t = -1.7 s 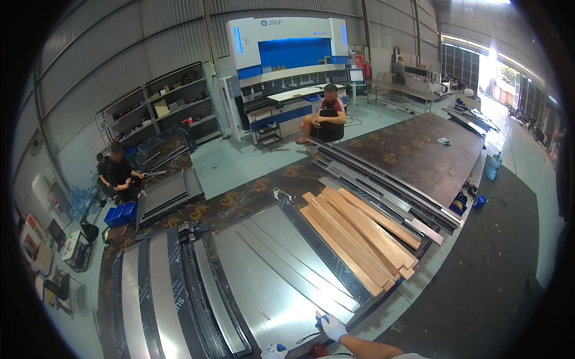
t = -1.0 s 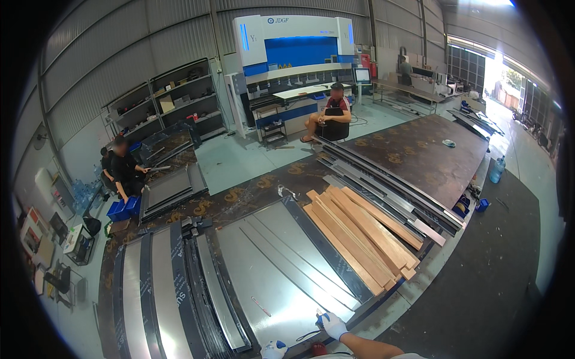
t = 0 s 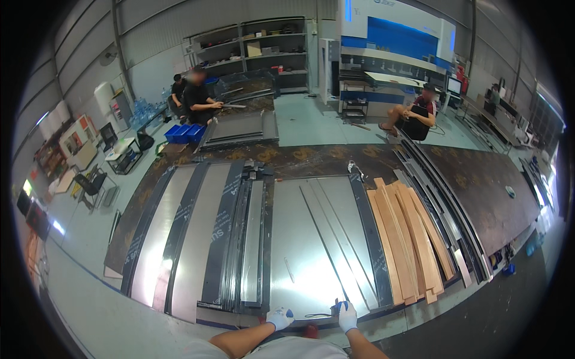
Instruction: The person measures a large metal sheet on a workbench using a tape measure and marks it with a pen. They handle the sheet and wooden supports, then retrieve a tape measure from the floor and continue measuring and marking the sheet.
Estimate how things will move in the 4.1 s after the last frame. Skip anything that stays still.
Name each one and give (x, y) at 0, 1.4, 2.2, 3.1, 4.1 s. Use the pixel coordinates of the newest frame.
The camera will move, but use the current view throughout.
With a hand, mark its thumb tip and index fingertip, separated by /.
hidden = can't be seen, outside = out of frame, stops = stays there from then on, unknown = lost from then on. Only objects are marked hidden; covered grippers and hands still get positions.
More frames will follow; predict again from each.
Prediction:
red and white pen: (289, 271) (289, 271) (289, 271) (289, 271) (321, 288)
left hand: (293, 319)/(290, 316) (291, 320)/(288, 317) (289, 320)/(287, 317) (301, 287)/(294, 277) (326, 290)/(320, 285)

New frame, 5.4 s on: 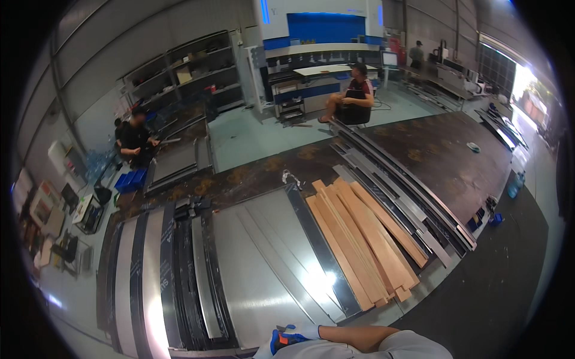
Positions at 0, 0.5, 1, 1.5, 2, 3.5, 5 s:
orange and black tape measure: (281, 341) (286, 333) (262, 347) outside outside outside (269, 358)
red and white pen: (282, 328) (286, 317) (289, 314) (292, 312) (295, 310) (288, 332) (302, 304)
left hand: (286, 330)/(286, 326) (285, 324)/(285, 322) (266, 343)/(267, 343) outside outside outside (263, 352)/(266, 353)
right hand: (281, 333)/(282, 335) (283, 323)/(284, 326) (306, 284)/(304, 286) (331, 237)/(323, 241) (297, 311)/(294, 315) (293, 332)/(294, 334) (306, 314)/(310, 311)

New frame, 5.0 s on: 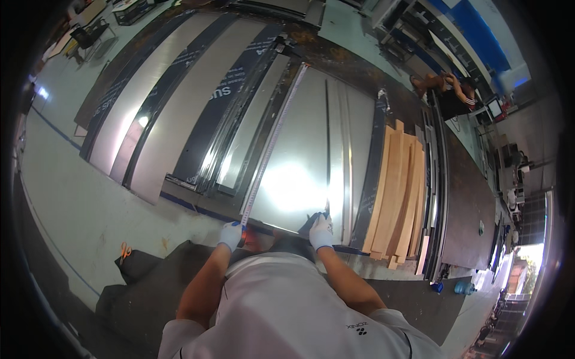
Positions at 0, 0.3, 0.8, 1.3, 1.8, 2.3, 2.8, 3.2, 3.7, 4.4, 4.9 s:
red and white pen: (327, 209) (329, 205) (325, 197) (308, 209) stops
right hand: (316, 220)/(319, 218) (315, 211)/(318, 209) (313, 212)/(316, 207) (310, 224)/(311, 218) (311, 226)/(312, 219) stops

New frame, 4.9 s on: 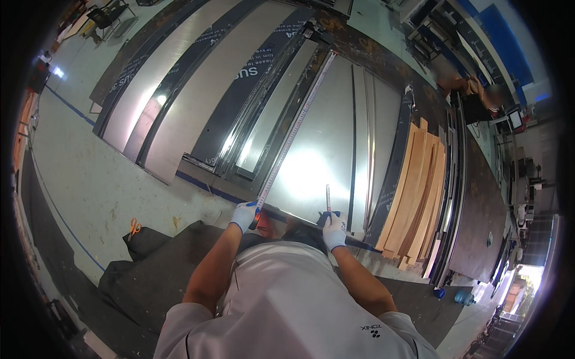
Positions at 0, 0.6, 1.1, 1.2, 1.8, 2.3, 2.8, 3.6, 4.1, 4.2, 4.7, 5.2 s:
orange and black tape measure: (255, 220) (253, 219) (249, 217) (248, 218) (248, 226) (248, 226) (252, 226) (252, 221) (258, 224) (260, 225) (265, 225) (274, 224)
red and white pen: (328, 199) (327, 203) (326, 206) (325, 207) (321, 204) (322, 204) (322, 203) (321, 202) (325, 203) (325, 200) (288, 200) (263, 214)
left hand: (258, 209)/(257, 208) (255, 206)/(257, 209) (252, 210)/(251, 213) (253, 211)/(253, 213) (253, 224)/(253, 220) (252, 223)/(253, 221) (255, 214)/(254, 219) (256, 218)/(257, 217) (261, 216)/(261, 213) (263, 216)/(263, 214) (269, 215)/(274, 215) (274, 215)/(277, 216)
right hand: (328, 219)/(329, 214) (327, 218)/(328, 214) (322, 217)/(324, 208) (321, 216)/(323, 208) (320, 217)/(321, 215) (321, 216)/(321, 214) (321, 217)/(322, 215) (322, 215)/(323, 214) (324, 218)/(325, 216) (323, 218)/(325, 216) (301, 220)/(298, 217) (302, 222)/(300, 219)

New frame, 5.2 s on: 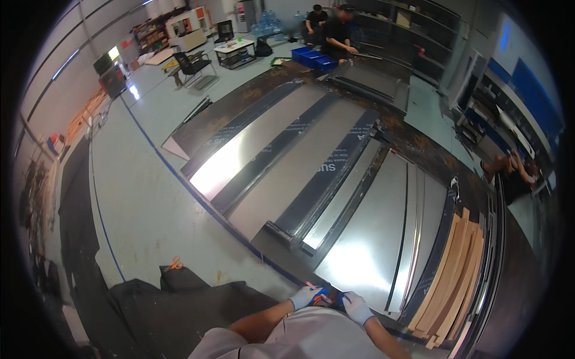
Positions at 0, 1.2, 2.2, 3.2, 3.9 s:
orange and black tape measure: (319, 298) (303, 298) (286, 291) (194, 301) (191, 282)
red and white pen: (312, 287) (294, 288) (273, 284) (190, 296) (188, 274)
left hand: (321, 290)/(323, 291) (305, 290)/(303, 294) (285, 287)/(286, 276) (191, 293)/(195, 294) (190, 272)/(193, 275)
right hand: (346, 297)/(345, 296) (395, 294)/(409, 289) (310, 267)/(309, 268) (242, 210)/(225, 196) (215, 200)/(220, 192)

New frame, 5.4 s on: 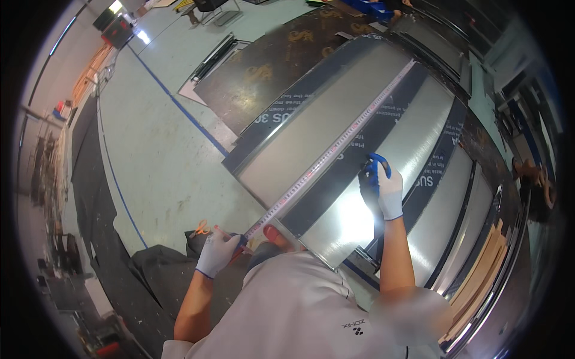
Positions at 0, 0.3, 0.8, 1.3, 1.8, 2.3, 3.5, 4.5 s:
orange and black tape measure: (239, 246) (246, 245) (247, 245) (250, 245) (249, 244) (249, 243) (235, 241) (242, 231)
red and white pen: (220, 232) (230, 233) (234, 234) (237, 233) (237, 234) (237, 232) (230, 230) (243, 216)
left hand: (236, 241)/(236, 241) (247, 241)/(244, 241) (247, 238)/(248, 243) (248, 238)/(245, 247) (248, 238)/(244, 247) (247, 238)/(243, 244) (237, 232)/(233, 229) (254, 213)/(252, 225)
right hand: (377, 163)/(371, 158) (378, 157)/(372, 153) (378, 155)/(372, 151) (378, 155)/(373, 150) (379, 155)/(373, 150) (338, 201)/(342, 176) (307, 221)/(300, 193) (391, 207)/(395, 203)

